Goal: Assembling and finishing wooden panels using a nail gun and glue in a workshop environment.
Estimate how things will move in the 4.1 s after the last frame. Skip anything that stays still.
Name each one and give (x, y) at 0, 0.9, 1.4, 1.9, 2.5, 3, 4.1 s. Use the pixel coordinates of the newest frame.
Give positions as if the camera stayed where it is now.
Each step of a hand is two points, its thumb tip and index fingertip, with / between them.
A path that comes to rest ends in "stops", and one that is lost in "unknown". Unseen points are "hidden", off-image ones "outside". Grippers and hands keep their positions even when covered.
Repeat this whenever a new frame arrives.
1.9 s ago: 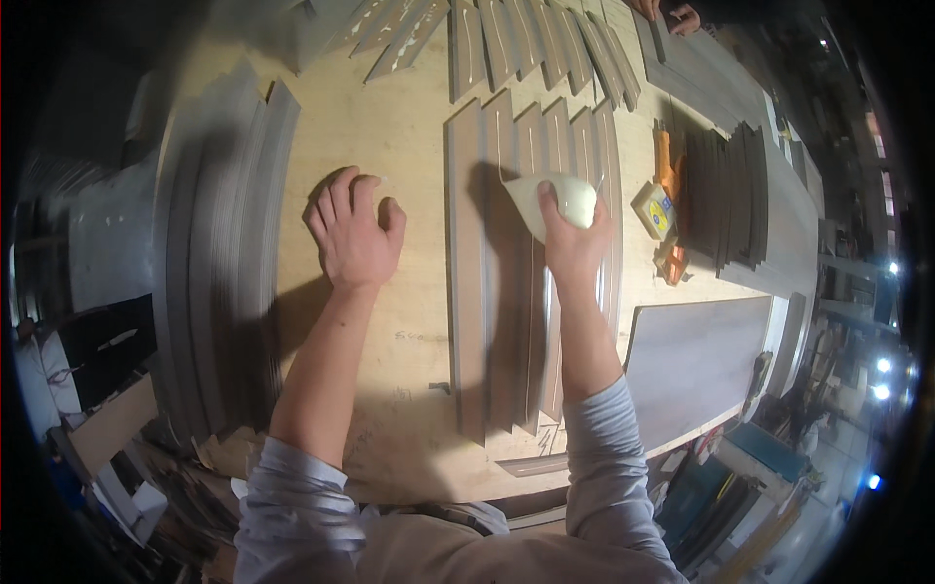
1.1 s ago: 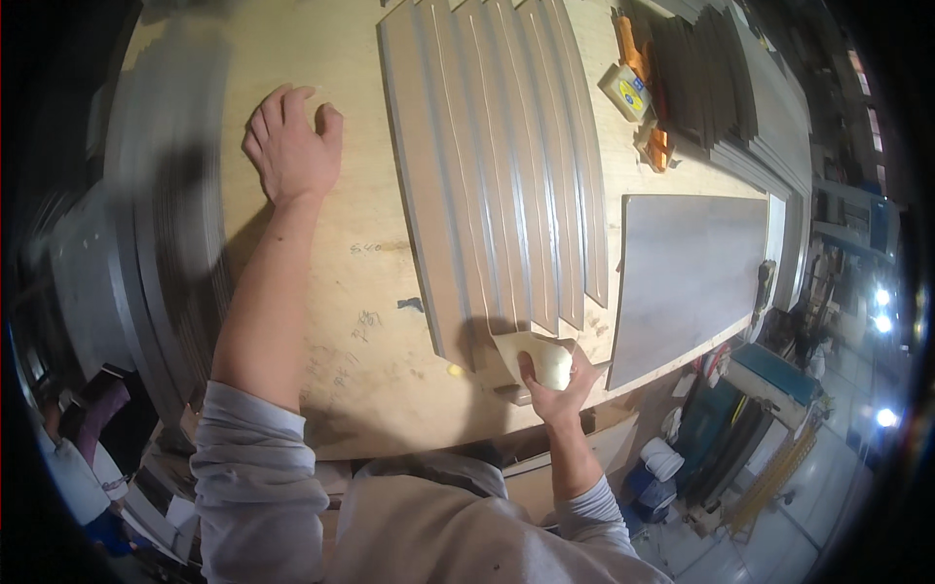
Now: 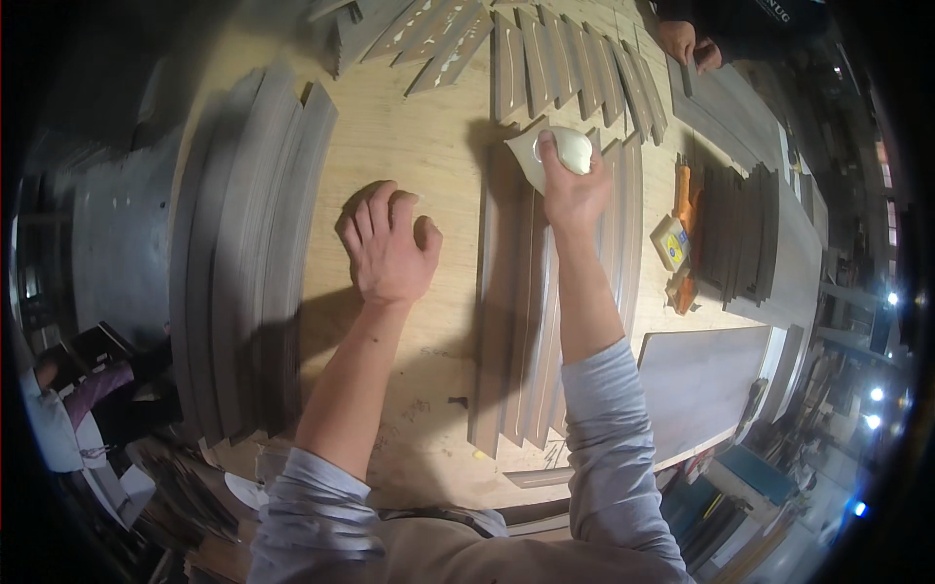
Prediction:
white glue piping bag: (552, 155) (530, 409) (516, 462) (574, 497) (519, 508) (525, 519) (525, 524)
long mitred wooden strip: hidden hidden hidden hidden hidden (347, 239) (408, 299)
long mitred wooden strip: hidden hidden hidden hidden hidden (333, 260) (395, 324)
left hand: (423, 223)/(410, 199) (422, 216)/(409, 190) (419, 214)/(404, 181) (404, 393)/(391, 358) (330, 346)/(290, 313) (352, 346)/(317, 310) (395, 387)/(379, 358)
right hand: (545, 138)/(559, 145) (520, 405)/(536, 395) (506, 459)/(523, 449) (609, 481)/(587, 480) (555, 487)/(517, 490) (560, 502)/(530, 504) (563, 513)/(533, 507)

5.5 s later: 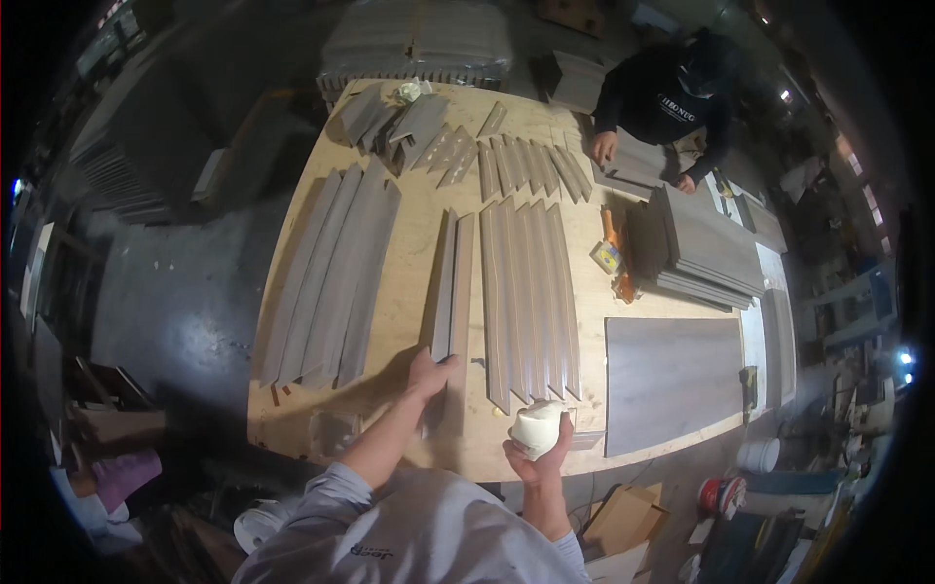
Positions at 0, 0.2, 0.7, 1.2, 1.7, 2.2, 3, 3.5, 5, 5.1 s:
white glue piping bag: (538, 429) (541, 434) (544, 436) (544, 435) (525, 430) (542, 439) (514, 423) (519, 428) (543, 442) (541, 441)
long mitred wooden strip: (460, 304) (486, 306) stops
long mitred wooden strip: (443, 302) (446, 291) (443, 299) (469, 307) stops
long mitred wooden strip: hidden hidden hidden (371, 274) (386, 289) (431, 313) (454, 302) stops
long mitred wooden strip: hidden hidden hidden hidden hidden hidden (385, 290) (394, 282) (393, 300) (410, 302)
left hand: (456, 360)/(442, 351) (450, 346)/(435, 336) (447, 362)/(432, 333) (395, 338)/(372, 310) (388, 334)/(378, 304) (416, 348)/(413, 327) (390, 345)/(378, 315) (409, 331)/(383, 302) (410, 355)/(397, 330) (418, 363)/(407, 336)
right hand: (569, 413)/(538, 406) (571, 421)/(542, 415) (575, 421)/(547, 411) (578, 422)/(550, 411) (548, 420)/(527, 408) (570, 425)/(543, 414) (542, 414)/(520, 402) (543, 419)/(522, 405) (576, 428)/(551, 417) (573, 428)/(548, 416)

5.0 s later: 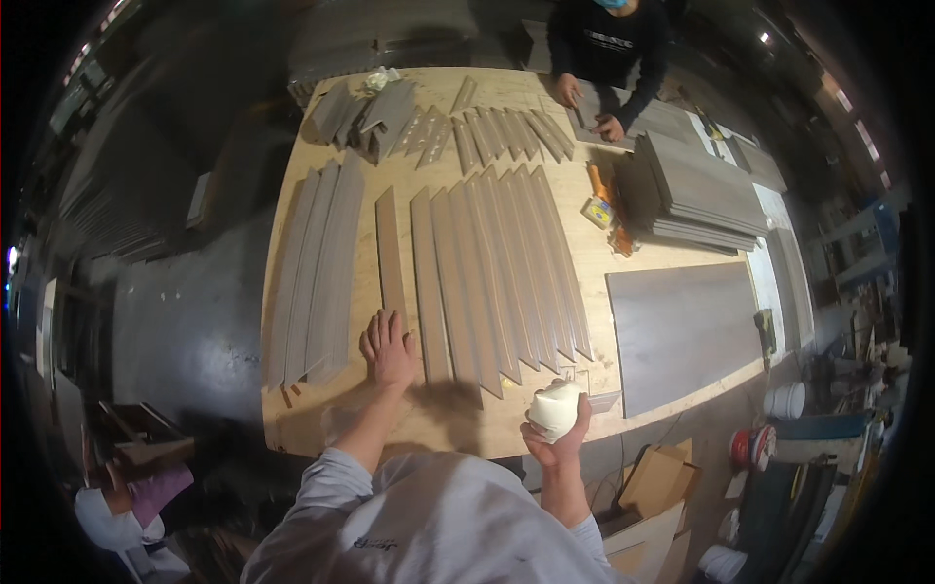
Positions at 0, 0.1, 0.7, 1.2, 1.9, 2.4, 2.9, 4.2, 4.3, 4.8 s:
white glue piping bag: (554, 410) (552, 409) (553, 398) (557, 385) (555, 387) (560, 394) (556, 390) (550, 228) (542, 208) (535, 191)
long mitred wooden strip: (390, 286) (407, 286) (420, 282) (440, 280) (455, 278) stops
long mitred wooden strip: hidden hidden hidden (339, 263) (343, 249) (401, 249) (426, 276) (436, 268) stops
left hand: (413, 338)/(396, 315) (422, 345)/(407, 320) (441, 320)/(423, 293) (440, 309)/(423, 281) (348, 294)/(339, 263) (388, 300)/(377, 268) (425, 309)/(413, 282) (403, 290)/(392, 265) stops
right hand: (586, 392)/(558, 383) (583, 392)/(555, 382) (584, 382)/(553, 373) (587, 367)/(558, 356) (584, 371)/(555, 358) (589, 378)/(561, 367) (586, 373)/(561, 361) (559, 214)/(557, 220) (547, 194)/(549, 202) (532, 179)/(541, 186)

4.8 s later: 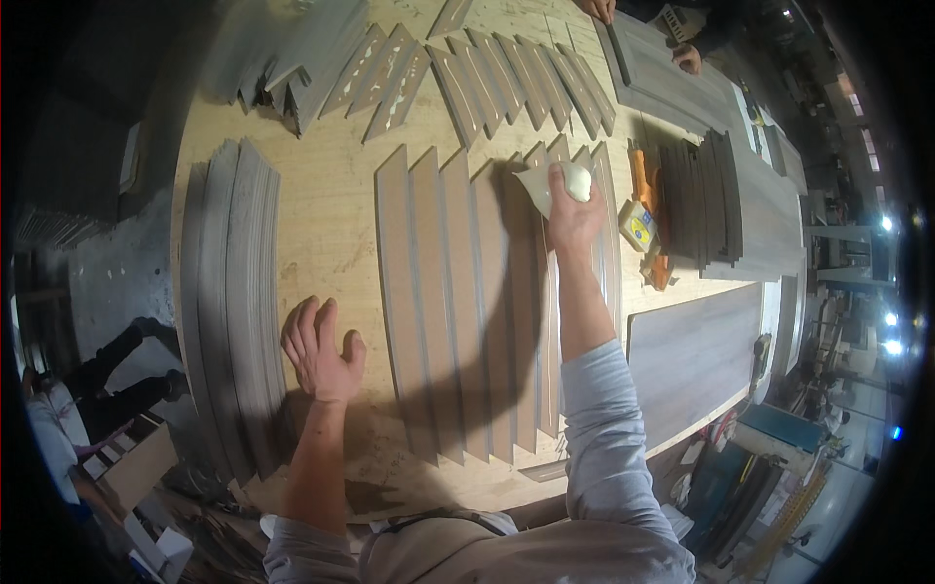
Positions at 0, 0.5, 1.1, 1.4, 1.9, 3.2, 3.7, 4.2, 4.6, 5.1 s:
white glue piping bag: (555, 185) (565, 267) (563, 419) (555, 453) (606, 369) (547, 357) (537, 457) (593, 393) (503, 207) (506, 220)
right hand: (555, 169)/(564, 175) (564, 251)/(571, 254) (559, 409)/(570, 406) (552, 446)/(562, 444) (617, 363)/(613, 339) (539, 344)/(552, 342) (528, 452)/(541, 445) (613, 387)/(603, 355) (500, 193)/(513, 198) (497, 202)/(516, 208)

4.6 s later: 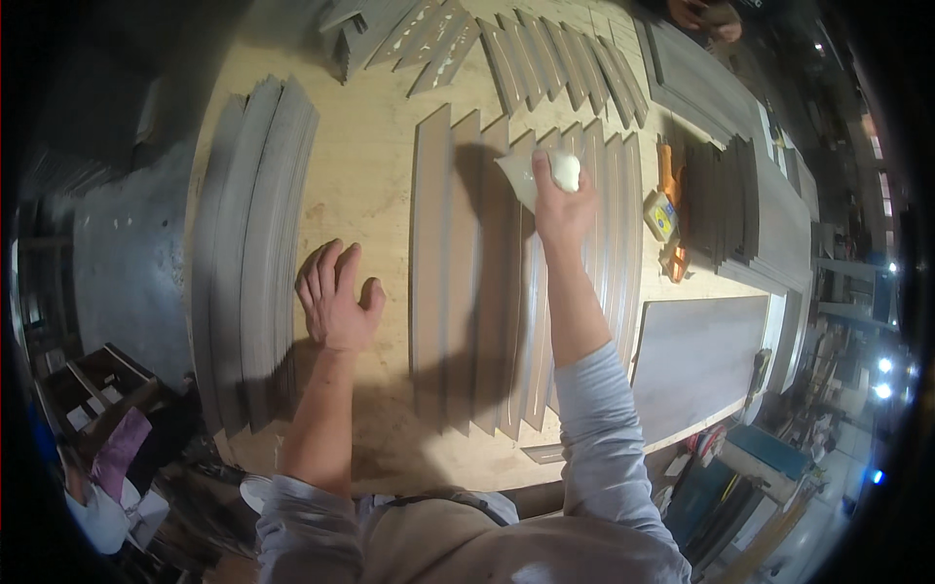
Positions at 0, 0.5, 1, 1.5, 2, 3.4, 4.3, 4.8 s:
white glue piping bag: (539, 172) (540, 186) (540, 360) (524, 437) (570, 298) (511, 355) (537, 394) (489, 185)
right hand: (539, 157)/(549, 166) (535, 166)/(550, 176) (533, 348)/(546, 350) (516, 430)/(529, 425) (593, 291)/(584, 261) (501, 345)/(517, 343) (548, 385)/(547, 369) (494, 165)/(500, 174)

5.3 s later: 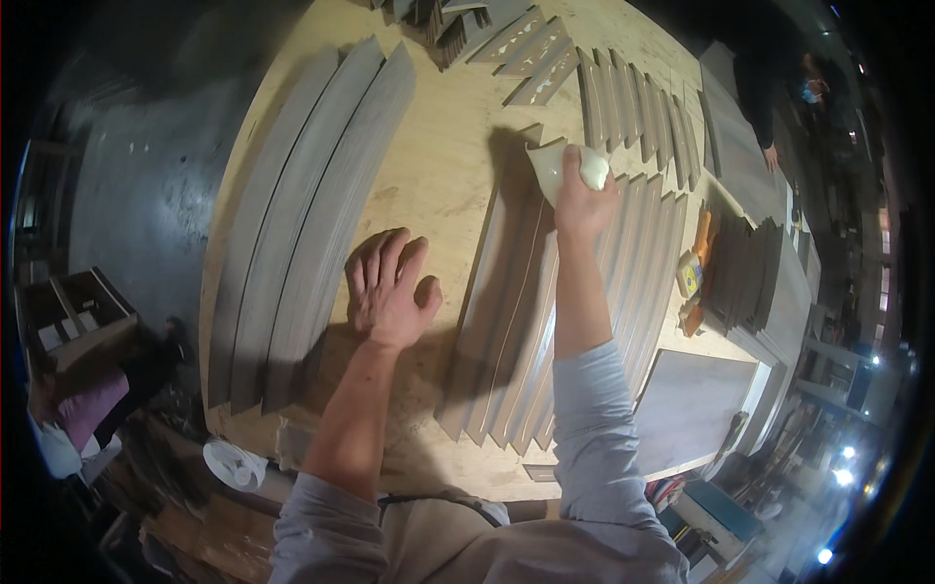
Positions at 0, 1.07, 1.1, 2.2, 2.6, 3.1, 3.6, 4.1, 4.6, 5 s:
white glue piping bag: (567, 168) (491, 445) (491, 446) (527, 517) (519, 460) (502, 427) (496, 448) (529, 492) (451, 459) (430, 492)
right hand: (570, 148)/(576, 160) (483, 436)/(495, 431) (480, 440)/(494, 433) (561, 502)/(534, 489) (528, 454)/(527, 443) (495, 419)/(511, 424) (482, 440)/(500, 441) (556, 485)/(546, 469) (470, 462)/(457, 436) (438, 509)/(437, 466)

